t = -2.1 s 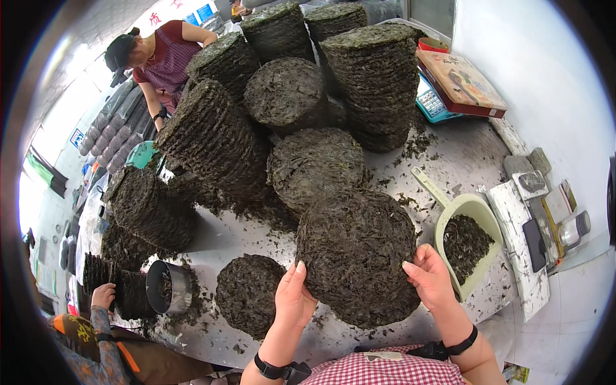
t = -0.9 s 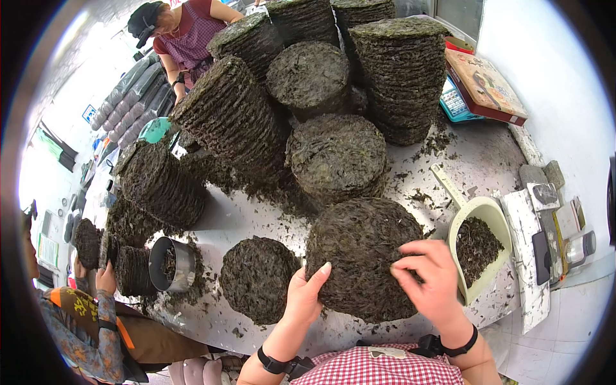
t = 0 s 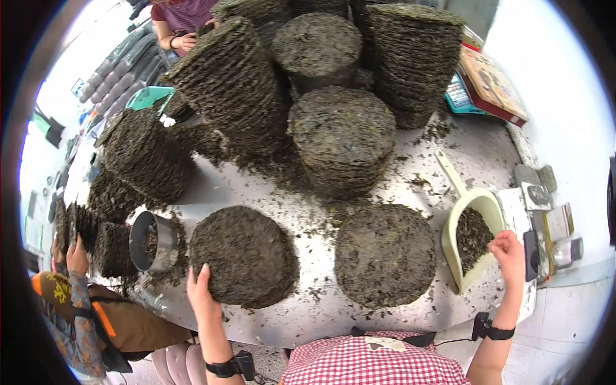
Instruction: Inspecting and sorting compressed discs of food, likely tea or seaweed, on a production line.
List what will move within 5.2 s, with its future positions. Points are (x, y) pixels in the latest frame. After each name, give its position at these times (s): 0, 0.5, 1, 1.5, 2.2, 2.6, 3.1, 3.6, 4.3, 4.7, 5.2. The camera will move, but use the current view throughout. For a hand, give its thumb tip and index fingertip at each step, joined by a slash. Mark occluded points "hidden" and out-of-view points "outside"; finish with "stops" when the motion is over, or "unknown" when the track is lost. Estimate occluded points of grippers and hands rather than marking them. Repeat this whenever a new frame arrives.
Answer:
round dark seaweed disc: (239, 255) (262, 256) stops
left hand: (205, 268)/(200, 257) (345, 294)/(333, 256) (356, 292)/(342, 257) (292, 294)/(266, 269) (361, 284)/(354, 266) (348, 293)/(342, 266) (232, 272)/(218, 258) (239, 272)/(218, 246) (363, 313)/(367, 275) (364, 313)/(370, 277) (350, 325)/(355, 320)
right hand: (494, 247)/(497, 240) (383, 264)/(384, 260) (385, 263)/(388, 260) (400, 254)/(402, 252) (400, 254)/(398, 267) (491, 229)/(483, 230) (475, 258)/(478, 246) (422, 278)/(429, 256) (425, 282)/(429, 271) (411, 291)/(414, 287) (504, 249)/(506, 244)

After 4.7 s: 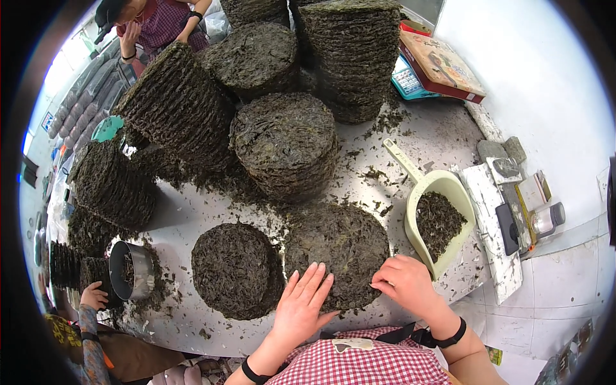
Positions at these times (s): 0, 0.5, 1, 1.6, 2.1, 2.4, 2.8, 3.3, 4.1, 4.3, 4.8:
round dark seaweed disc: (337, 255) (337, 255) (337, 255) (337, 255) (337, 255) (335, 247) (283, 220) (317, 240) (319, 259) stops
left hand: (334, 313)/(331, 277) (320, 328)/(322, 322) (339, 312)/(338, 282) (332, 309)/(342, 280) (342, 309)/(346, 278) (330, 305)/(339, 274) (225, 245)/(233, 235) (261, 259)/(274, 244) (281, 267)/(282, 251) (286, 274)/(289, 256) (281, 272)/(281, 256)
right hand: (377, 285)/(379, 281) (473, 228)/(474, 222) (379, 292)/(382, 286) (390, 272)/(391, 255) (388, 264)/(390, 251) (382, 274)/(378, 254) (373, 268)/(371, 244) (373, 258)/(373, 230) (316, 251)/(317, 244) (312, 249)/(313, 243) (350, 243)/(354, 240)

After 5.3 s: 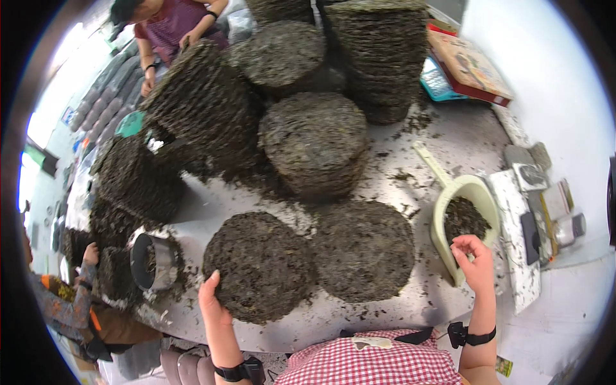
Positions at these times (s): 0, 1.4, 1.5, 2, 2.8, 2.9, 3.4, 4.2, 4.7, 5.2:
round dark seaweed disc: (256, 266) (271, 255) stops
round dark seaweed disc: (364, 250) (484, 166) (488, 167) (489, 167) (483, 174) (484, 173) (477, 169) (480, 173) (482, 175) (392, 200)
left hand: (215, 274)/(221, 265) (442, 218)/(436, 206) (446, 213)/(439, 199) (450, 211)/(444, 201) (448, 214)/(442, 205) (449, 218)/(443, 207) (446, 210)/(440, 200) (445, 216)/(440, 204) (448, 222)/(446, 207) (373, 258)/(363, 239)
right hand: (457, 253)/(457, 244) (470, 220)/(474, 216) (475, 220)/(478, 217) (472, 223)/(476, 218) (476, 226)/(481, 222) (471, 227)/(477, 222) (480, 228)/(484, 224) (483, 227)/(489, 230) (483, 232)/(489, 233) (465, 253)/(468, 248)

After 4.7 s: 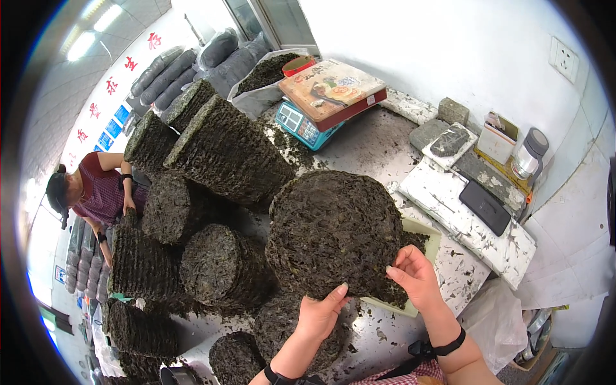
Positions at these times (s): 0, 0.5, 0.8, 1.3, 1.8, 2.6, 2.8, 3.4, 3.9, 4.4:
round dark seaweed disc: (334, 235) (273, 300) (228, 368) (229, 365) (214, 365) stops
left hand: (341, 286)/(337, 270) (292, 344)/(283, 330) outside/(229, 384) outside/(241, 378) (314, 377)/(296, 353) (248, 353)/(258, 347) (251, 353)/(262, 350) (275, 359)/(272, 340) (272, 359)/(273, 342) (269, 356)/(271, 340)
right hand: (388, 271)/(399, 265) (379, 301)/(382, 293) (350, 321)/(348, 313) (344, 326)/(342, 307) (342, 326)/(332, 310) (323, 326)/(333, 314) (328, 324)/(337, 311) (328, 327)/(339, 313) (327, 327)/(338, 314) (323, 327)/(323, 314)

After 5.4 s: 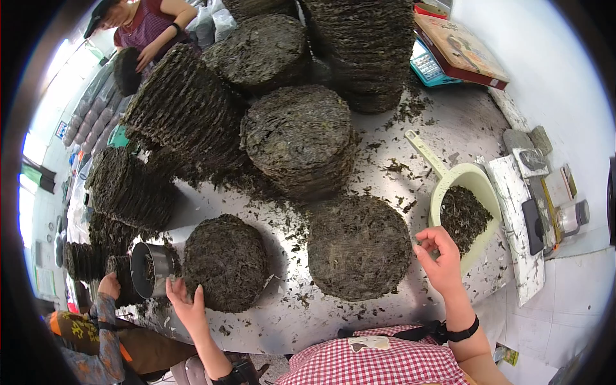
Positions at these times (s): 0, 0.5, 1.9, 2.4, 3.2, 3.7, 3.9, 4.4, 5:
round brownish seaweed disc: (359, 247) (359, 247) (359, 247) (362, 246) (355, 222) (369, 215) (365, 212) (368, 214) (370, 217)
left hand: (195, 288)/(172, 277) (341, 292)/(309, 258) (333, 265)/(313, 241) (321, 264)/(309, 241) (328, 260)/(325, 244) (350, 262)/(343, 241) (346, 256)/(338, 237) (345, 255)/(339, 238) (346, 259)/(340, 242)
right hand: (418, 249)/(421, 239) (349, 268)/(351, 264) (407, 272)/(417, 245) (408, 269)/(417, 245) (381, 268)/(384, 259) (376, 253)/(379, 247) (377, 253)/(383, 249) (395, 248)/(396, 246) (379, 263)/(382, 260)

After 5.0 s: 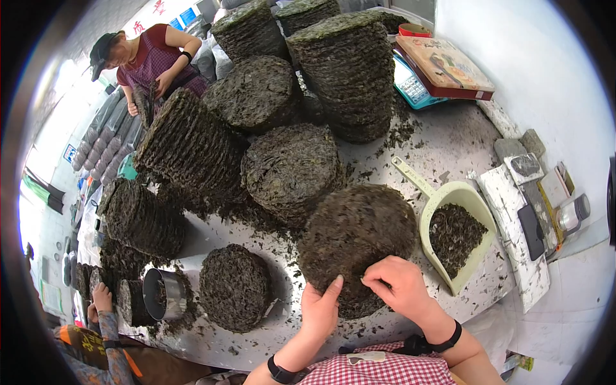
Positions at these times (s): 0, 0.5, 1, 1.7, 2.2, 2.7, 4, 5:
round brownish seaweed disc: (358, 242) (355, 238) (351, 240) (359, 248) (353, 246) (354, 245) (351, 234) (342, 235)
left hand: (339, 280)/(333, 266) (338, 280)/(333, 265) (331, 275)/(329, 263) (344, 289)/(339, 270) (345, 288)/(340, 271) (342, 288)/(338, 269) (334, 274)/(327, 258) (328, 278)/(318, 261)
right hand: (368, 283)/(370, 280) (366, 283)/(369, 280) (403, 297)/(406, 293) (359, 265)/(362, 258) (355, 268)/(360, 263) (351, 263)/(354, 259) (371, 291)/(376, 287) (365, 291)/(366, 284)

